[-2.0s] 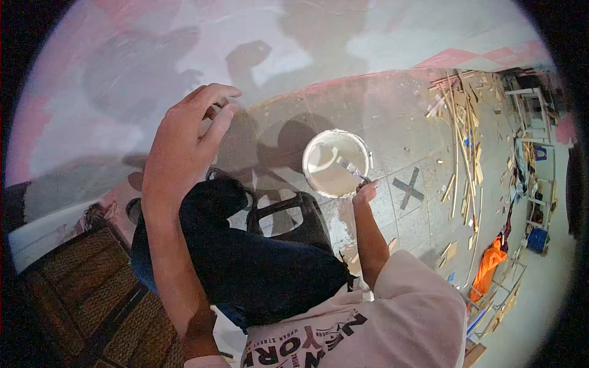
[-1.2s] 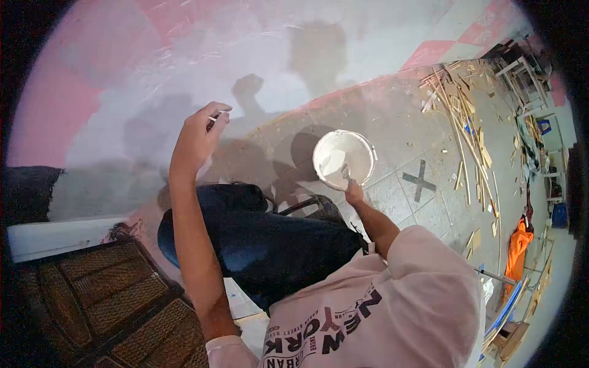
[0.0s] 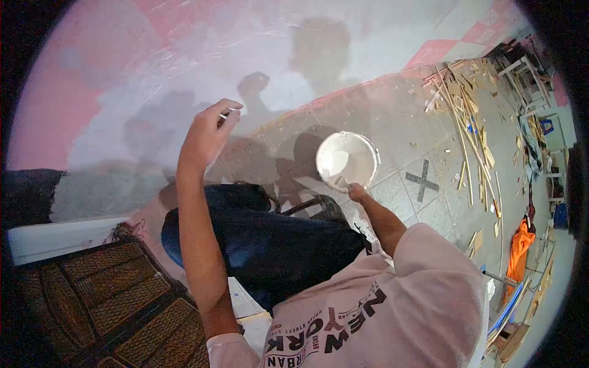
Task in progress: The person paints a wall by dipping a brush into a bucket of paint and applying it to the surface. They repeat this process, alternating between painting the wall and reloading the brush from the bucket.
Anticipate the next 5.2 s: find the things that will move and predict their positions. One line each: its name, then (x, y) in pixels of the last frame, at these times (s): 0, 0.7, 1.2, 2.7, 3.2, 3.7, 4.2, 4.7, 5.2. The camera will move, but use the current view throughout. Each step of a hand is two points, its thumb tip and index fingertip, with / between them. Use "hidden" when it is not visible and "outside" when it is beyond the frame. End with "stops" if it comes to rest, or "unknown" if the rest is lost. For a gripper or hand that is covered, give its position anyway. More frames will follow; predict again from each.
paintbrush: (342, 185) (355, 174) (360, 175) (94, 55) hidden (48, 138) (73, 143) (86, 130) (65, 113)
cigarette: (227, 114) (222, 127) (215, 146) hidden hidden hidden hidden hidden (82, 228)
left hand: (239, 114)/(240, 108) (228, 128)/(228, 120) (226, 146)/(223, 141) (85, 197)/(86, 185) (80, 199)/(77, 188) (70, 226)/(69, 215) (73, 232)/(70, 221) (75, 232)/(74, 221) (76, 231)/(76, 219)
right hand: (349, 188)/(349, 186) (364, 170)/(361, 174) (357, 175)/(359, 171) (100, 46)/(102, 40) unknown

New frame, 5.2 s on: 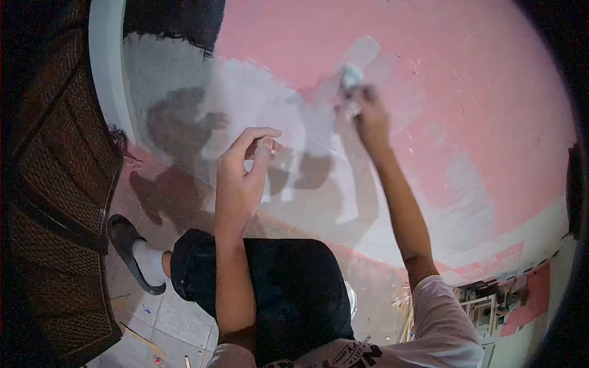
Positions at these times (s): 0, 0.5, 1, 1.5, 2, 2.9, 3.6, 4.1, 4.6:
paintbrush: (352, 88) (370, 74) (333, 116) (350, 102) (334, 96) (316, 95) (347, 62) (329, 88) (296, 118)
cigarette: (273, 152) (277, 152) (281, 152) hidden hidden (260, 145) (259, 145) (263, 146) (266, 146)
left hand: (267, 141)/(278, 137) (274, 141)/(281, 135) (279, 143)/(285, 138) (273, 140)/(281, 136) (277, 139)/(283, 135) (268, 138)/(276, 135) (271, 139)/(279, 135) (276, 140)/(282, 136) (279, 140)/(284, 137)
right hand: (352, 107)/(346, 91) (365, 91)/(368, 73) (342, 131)/(330, 121) (352, 115)/(347, 101) (339, 99)/(335, 91) (314, 111)/(309, 98) (355, 76)/(347, 64) (326, 96)/(324, 82) (301, 123)/(294, 115)

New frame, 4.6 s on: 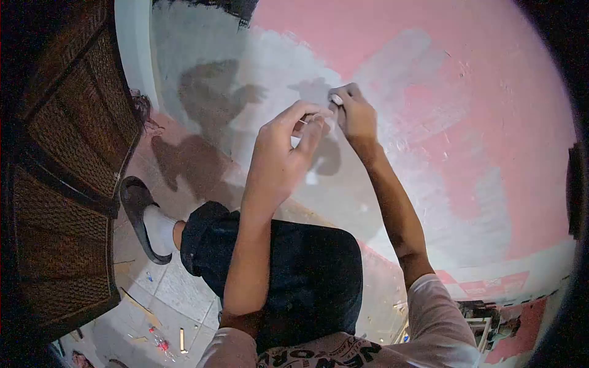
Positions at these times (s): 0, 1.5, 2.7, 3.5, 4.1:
paintbrush: (336, 98) (396, 62) (344, 226) (339, 296) (327, 294)
left hand: (323, 117)/(327, 115) (316, 116)/(324, 115) (322, 122)/(330, 118) (328, 156)/(323, 151) (307, 157)/(300, 154)
right hand: (341, 105)/(334, 96) (396, 81)/(397, 66) (340, 228)/(338, 226) (344, 296)/(340, 300) (330, 291)/(329, 293)

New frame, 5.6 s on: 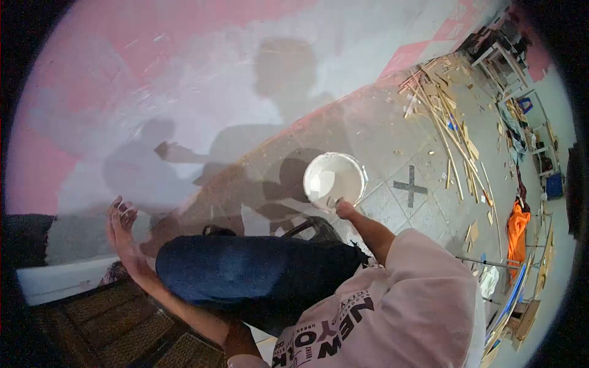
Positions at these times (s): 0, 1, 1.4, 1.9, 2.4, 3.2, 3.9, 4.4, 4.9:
paintbrush: (335, 203) (337, 198) (338, 189) (334, 203) (337, 205) (308, 123) (18, 178) (19, 182) (34, 182)
left hand: (112, 211)/(119, 198) (109, 204)/(117, 191) (111, 202)/(118, 189) (112, 201)/(120, 189) (115, 194)/(122, 184) (104, 212)/(110, 201) (92, 261)/(93, 253) (93, 255)/(94, 248) (93, 255)/(93, 248)
right hand: (335, 203)/(338, 197) (338, 202)/(340, 203) (338, 200)/(339, 199) (335, 206)/(336, 205) (335, 206)/(336, 208) (333, 131)/(318, 136) unknown

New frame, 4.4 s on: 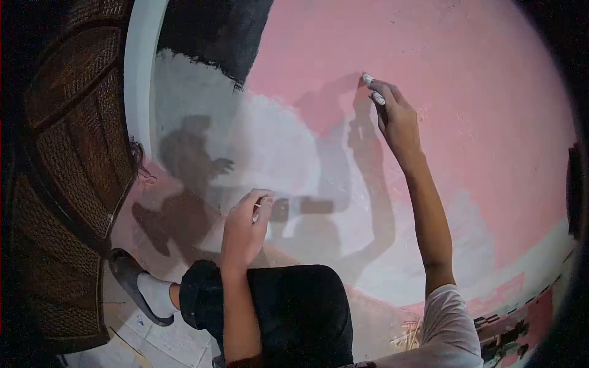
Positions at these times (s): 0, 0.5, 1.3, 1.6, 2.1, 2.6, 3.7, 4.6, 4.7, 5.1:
paintbrush: (373, 88) (354, 108) (353, 112) (313, 149) (295, 167) (338, 105) (344, 134) (343, 102) (349, 92) (324, 111)
cigarette: (259, 205) (264, 212) (265, 213) (265, 212) (267, 213) (269, 213) (270, 215) (275, 214) stops
left hand: (268, 201)/(268, 197) (276, 206)/(274, 199) (273, 207)/(274, 202) (275, 208)/(275, 203) (275, 212)/(274, 206) (278, 211)/(278, 206) stops
right hand: (377, 98)/(371, 83) (358, 112)/(353, 105) (353, 120)/(352, 109) (315, 158)/(314, 149) (300, 177)/(295, 166) (334, 122)/(329, 112) (341, 151)/(336, 142) (348, 111)/(337, 99) (352, 100)/(343, 86) (330, 110)/(324, 101)

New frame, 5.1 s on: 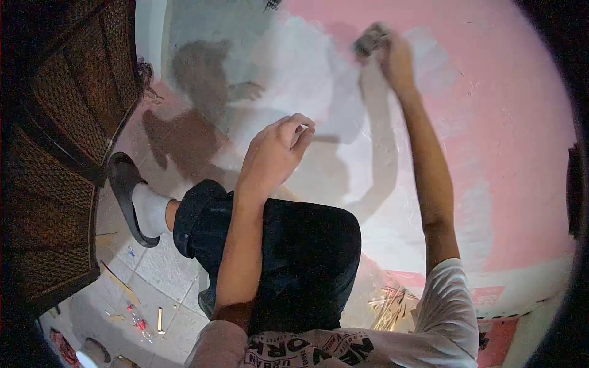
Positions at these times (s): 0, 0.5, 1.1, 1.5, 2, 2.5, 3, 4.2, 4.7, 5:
paintbrush: (371, 40) (345, 50) (389, 25) (401, 15) (387, 27) (376, 38) (375, 34) (372, 43) (369, 50) (347, 65)
right hand: (378, 41)/(373, 31) (355, 52)/(352, 40) (388, 36)/(385, 21) (399, 25)/(390, 10) (388, 32)/(385, 17) (370, 55)/(360, 42) (378, 40)/(373, 28) (375, 49)/(370, 38) (377, 53)/(378, 39) (340, 83)/(335, 69)

